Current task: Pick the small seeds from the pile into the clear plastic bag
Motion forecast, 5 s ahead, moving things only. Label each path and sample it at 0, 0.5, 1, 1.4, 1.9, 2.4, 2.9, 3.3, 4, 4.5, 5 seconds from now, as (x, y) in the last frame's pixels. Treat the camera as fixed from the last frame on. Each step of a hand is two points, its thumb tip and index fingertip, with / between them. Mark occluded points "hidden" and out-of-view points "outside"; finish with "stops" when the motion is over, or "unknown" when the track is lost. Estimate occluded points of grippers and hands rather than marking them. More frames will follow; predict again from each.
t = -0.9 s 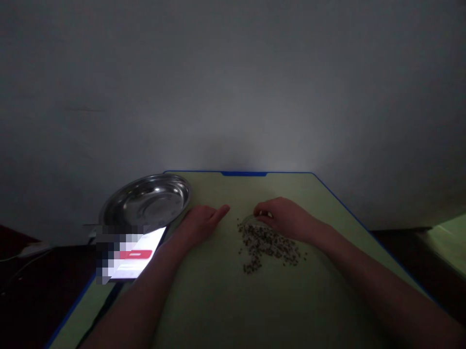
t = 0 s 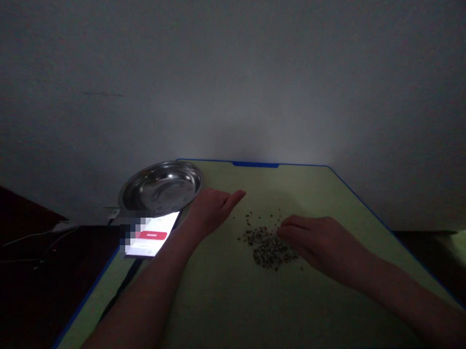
clear plastic protractor: (284, 238) (241, 206) (318, 228) (322, 262) (289, 224) (276, 245) (300, 193) (274, 190) (241, 220) (252, 266) (289, 256)
pile of small seeds: (270, 248) (275, 244) (275, 244) (275, 244) (271, 240) (270, 233) (273, 231) stops
left hand: (243, 192)/(222, 215) (235, 191)/(231, 191) (238, 202)/(237, 201) (239, 207)/(236, 204) (234, 204)/(235, 206) (240, 201)/(230, 211) (238, 195)/(224, 218) (214, 209)/(215, 211) (218, 205)/(219, 201) (220, 207)/(223, 199) (226, 206)/(226, 200)
right hand: (290, 237)/(278, 241) (245, 204)/(240, 207) (320, 228)/(313, 232) (324, 257)/(324, 259) (288, 222)/(289, 222) (274, 240)/(275, 242) (298, 185)/(297, 191) (270, 184)/(269, 180) (235, 211)/(233, 213) (244, 260)/(245, 262) (281, 244)/(279, 249)

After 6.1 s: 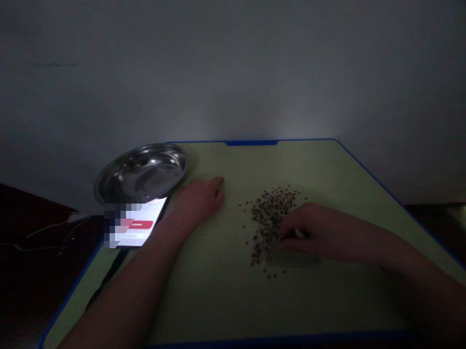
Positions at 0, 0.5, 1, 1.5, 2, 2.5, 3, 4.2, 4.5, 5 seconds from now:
clear plastic protractor: (292, 254) (279, 288) (277, 321) (281, 299) (272, 241) (291, 202) (304, 191) (297, 196) stops
pile of small seeds: (272, 214) (272, 214) (272, 214) (272, 214) (272, 208) (275, 205) stops
right hand: (281, 245)/(281, 250) (266, 277)/(268, 279) (265, 318)/(267, 322) (269, 294)/(276, 294) (265, 231)/(267, 234) (285, 190)/(286, 195) (299, 178)/(299, 185) (296, 185)/(307, 196) (298, 181)/(311, 192) (296, 182)/(304, 193)

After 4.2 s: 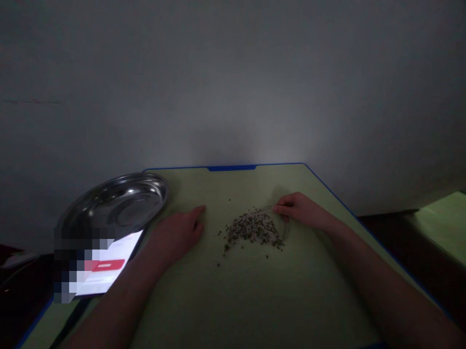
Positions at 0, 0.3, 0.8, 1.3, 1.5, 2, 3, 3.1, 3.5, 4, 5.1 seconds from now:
clear plastic protractor: (276, 219) (277, 216) (277, 220) (288, 210) (285, 212) (281, 201) (303, 220) (301, 219) (301, 229) (317, 246) (296, 292)
right hand: (274, 209)/(284, 219) (275, 206)/(287, 216) (273, 207)/(281, 217) (285, 199)/(294, 208) (282, 202)/(291, 211) (281, 194)/(282, 197) (303, 213)/(298, 217) (299, 212)/(294, 215) (293, 221)/(289, 225) (309, 235)/(310, 243) (292, 273)/(299, 286)

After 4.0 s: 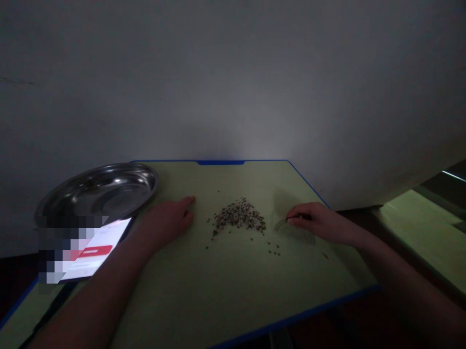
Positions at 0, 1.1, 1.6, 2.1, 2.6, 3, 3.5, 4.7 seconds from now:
clear plastic protractor: (294, 230) (275, 269) (254, 294) (240, 327) (290, 228) (277, 247) (244, 221) (255, 220)
right hand: (288, 220)/(288, 228) (272, 253)/(278, 264) (246, 279)/(249, 286) (226, 328)/(231, 328) (291, 224)/(297, 234) (277, 239)/(275, 243) (242, 213)/(240, 215) (252, 214)/(250, 219)

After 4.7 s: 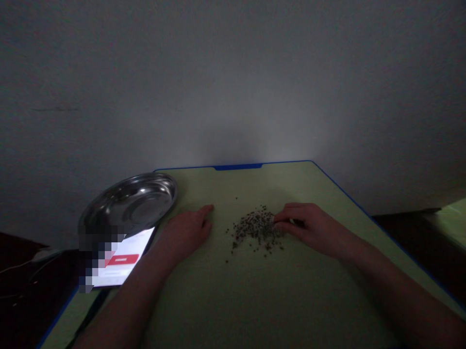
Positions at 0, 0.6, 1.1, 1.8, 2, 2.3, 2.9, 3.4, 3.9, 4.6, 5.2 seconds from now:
clear plastic protractor: (278, 231) (281, 238) (283, 244) (286, 246) (286, 245) (286, 248) (286, 257) (302, 262) (295, 260) (292, 257) (290, 261)
right hand: (275, 225)/(273, 229) (276, 233)/(276, 239) (278, 238)/(280, 244) (280, 239)/(282, 246) (281, 240)/(283, 247) (280, 242)/(282, 249) (280, 250)/(282, 256) (288, 255)/(293, 263) (283, 252)/(286, 260) (281, 250)/(284, 256) (279, 253)/(282, 259)

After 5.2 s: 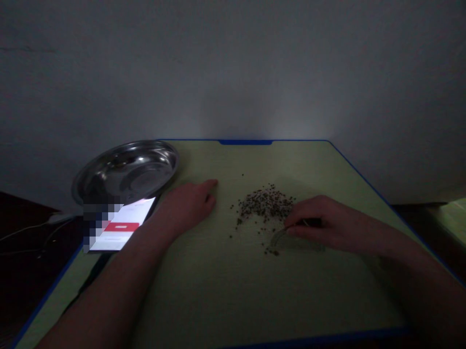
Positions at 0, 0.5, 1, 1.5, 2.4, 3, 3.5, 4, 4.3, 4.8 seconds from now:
clear plastic protractor: (296, 240) (297, 242) (294, 245) (309, 246) (297, 249) (292, 260) (279, 280) (273, 323) (271, 330) (299, 264)
right hand: (286, 232)/(288, 238) (288, 233)/(289, 240) (286, 236)/(287, 242) (293, 238)/(299, 245) (287, 241)/(287, 247) (282, 253)/(281, 256) (270, 269)/(273, 273) (263, 320)/(267, 322) (264, 325)/(267, 327) (288, 255)/(293, 261)

